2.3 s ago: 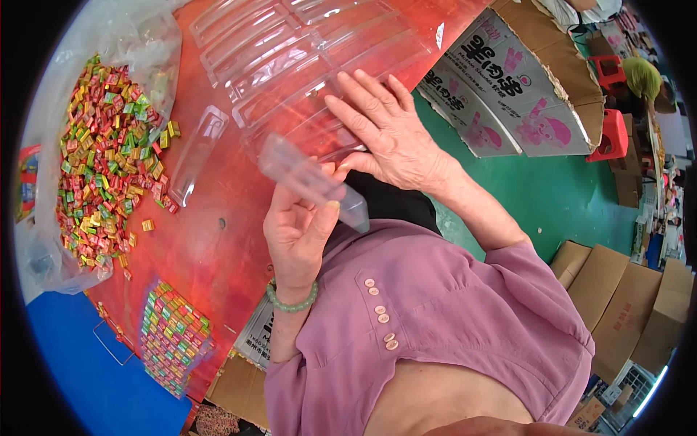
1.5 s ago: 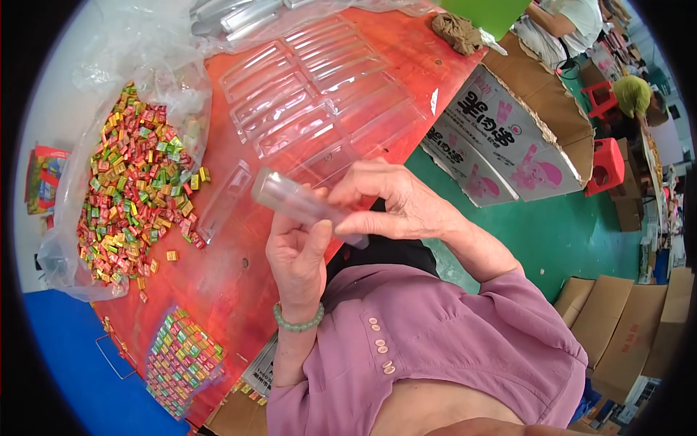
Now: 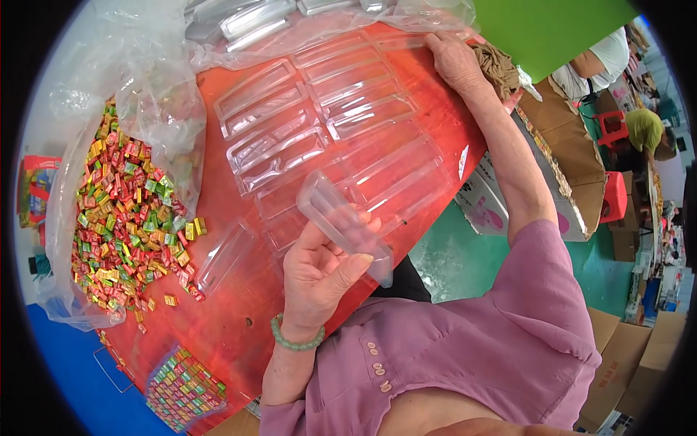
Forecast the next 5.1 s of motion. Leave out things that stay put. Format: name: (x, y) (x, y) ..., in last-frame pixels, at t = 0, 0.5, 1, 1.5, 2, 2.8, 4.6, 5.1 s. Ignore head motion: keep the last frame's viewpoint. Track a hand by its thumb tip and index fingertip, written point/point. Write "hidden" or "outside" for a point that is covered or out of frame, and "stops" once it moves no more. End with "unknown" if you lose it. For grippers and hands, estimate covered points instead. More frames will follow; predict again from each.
clear plastic tray stack: (344, 227) (337, 228) (342, 223) (338, 222) (338, 221) (350, 223) (365, 224) (363, 224)
clear plastic tray: hidden hidden hidden (419, 56) (421, 64) (427, 71) stops
left hand: (366, 264)/(349, 207) (358, 259)/(340, 203) (361, 252)/(345, 201) (357, 247)/(344, 201) (351, 245)/(342, 199) (368, 250)/(355, 204) (385, 254)/(373, 210) (375, 244)/(371, 205)
right hand: (438, 47)/(431, 41) (414, 103)/(414, 91) (375, 263)/(371, 254) (455, 78)/(448, 70) (455, 71)/(446, 62) (385, 257)/(384, 250) (397, 264)/(396, 258) (484, 126)/(476, 115)

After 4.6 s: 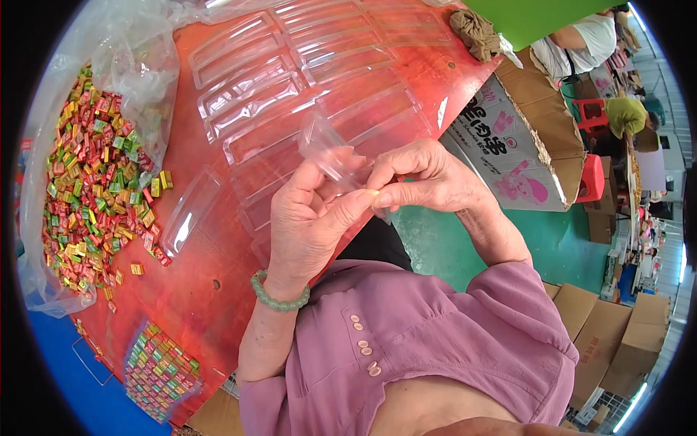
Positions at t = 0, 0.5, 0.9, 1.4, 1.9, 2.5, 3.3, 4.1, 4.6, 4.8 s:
clear plastic tray stack: (341, 163) (338, 164) (336, 160) (337, 161) (346, 162) (358, 172) (353, 179) (350, 176) (360, 181) (363, 182)
left hand: (363, 196)/(351, 149) (353, 185)/(347, 144) (352, 184)/(346, 144) (356, 183)/(348, 144) (367, 192)/(354, 154) (374, 200)/(366, 159) (366, 191)/(362, 155) (373, 194)/(364, 155) (374, 197)/(366, 163) (370, 191)/(364, 163)
right hand: (377, 206)/(375, 202) (465, 83)/(456, 71) (463, 77)/(454, 64) (426, 113)/(423, 101) (377, 217)/(372, 207) (386, 204)/(385, 202) (469, 97)/(461, 86) (381, 223)/(381, 191) (380, 218)/(379, 214) (382, 214)/(378, 213)

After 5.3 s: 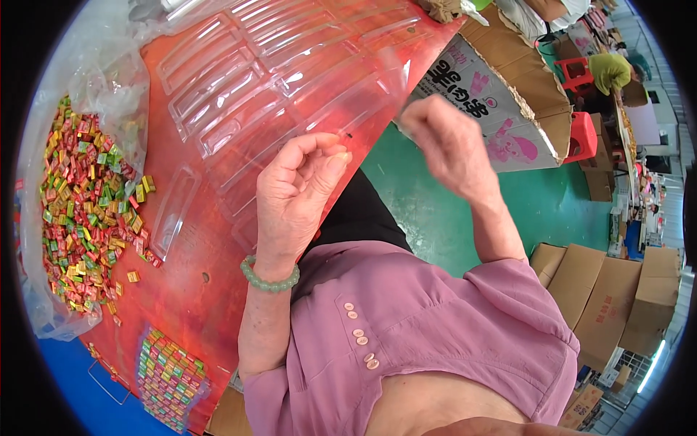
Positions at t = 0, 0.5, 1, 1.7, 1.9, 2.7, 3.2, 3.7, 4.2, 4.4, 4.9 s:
clear plastic tray stack: (392, 87) (411, 67) (419, 49) (407, 57) (405, 66) stops
clear plastic tray: (174, 213) (174, 213) (174, 213) (174, 213) (176, 202) (202, 237) (212, 242) stops
green wrapped candy: hidden hidden hidden hidden hidden (140, 264) (149, 257) (157, 251) (157, 246) stops
yellow wrapped candy: hidden hidden hidden (138, 195) (138, 195) (138, 195) (138, 195) (161, 213) (164, 205) stops
yellow wrapped candy: hidden hidden hidden (146, 185) (146, 185) (146, 185) (149, 178) (165, 203) (170, 194) (169, 185) (168, 194)
left hand: (340, 160)/(337, 139) (333, 155)/(335, 138) (352, 146)/(347, 139) (281, 184)/(268, 170) (194, 228)/(176, 217) (200, 266)/(181, 259) (164, 234)/(143, 226) (161, 239)/(143, 233) (165, 248)/(140, 234) (167, 250)/(144, 237) (164, 251)/(148, 245)
right hand: (408, 125)/(410, 123) (447, 73)/(436, 63) (450, 60)/(436, 47) (426, 74)/(416, 63) (388, 88)/(379, 79) (281, 188)/(272, 181) (159, 181)/(151, 169) (167, 213)/(160, 205) (173, 205)/(158, 200) (176, 194)/(160, 191) (175, 202)/(155, 205)

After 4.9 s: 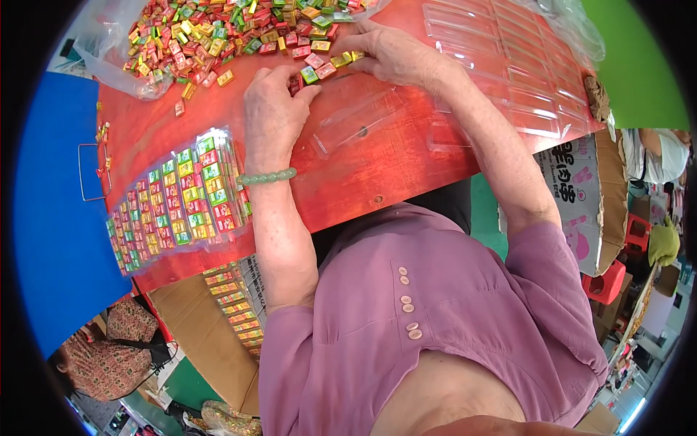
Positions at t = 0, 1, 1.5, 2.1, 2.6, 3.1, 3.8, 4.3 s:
red wrapped candy: (296, 83) (298, 78) (296, 75) (313, 83) (303, 79) (300, 77) (297, 75) (292, 76)
pink-red wrapped candy: (326, 71) (326, 71) (326, 71) (331, 66) (334, 62) (331, 52) (330, 64) (329, 66)
yellow wrapped candy: (354, 56) (367, 65) (357, 59) hidden hidden hidden (352, 57) (352, 57)
left hand: (309, 90)/(296, 73) (312, 81)/(293, 70) (310, 80)/(297, 61) (325, 88)/(316, 70) (314, 82)/(303, 66) (310, 74)/(298, 58) (309, 81)/(301, 63) (292, 86)/(287, 65)
right hand: (353, 66)/(333, 52) (362, 71)/(356, 53) (349, 71)/(332, 52) (344, 68)/(347, 51) (337, 70)/(337, 43) (333, 62)/(327, 42) (345, 75)/(320, 54) (339, 70)/(328, 51)

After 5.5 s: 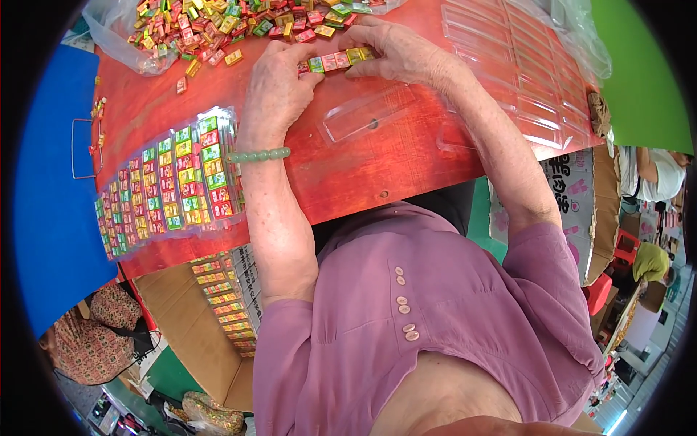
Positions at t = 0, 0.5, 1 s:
right hand: (351, 70)/(339, 48) (352, 62)/(347, 42) (350, 17)/(354, 4)

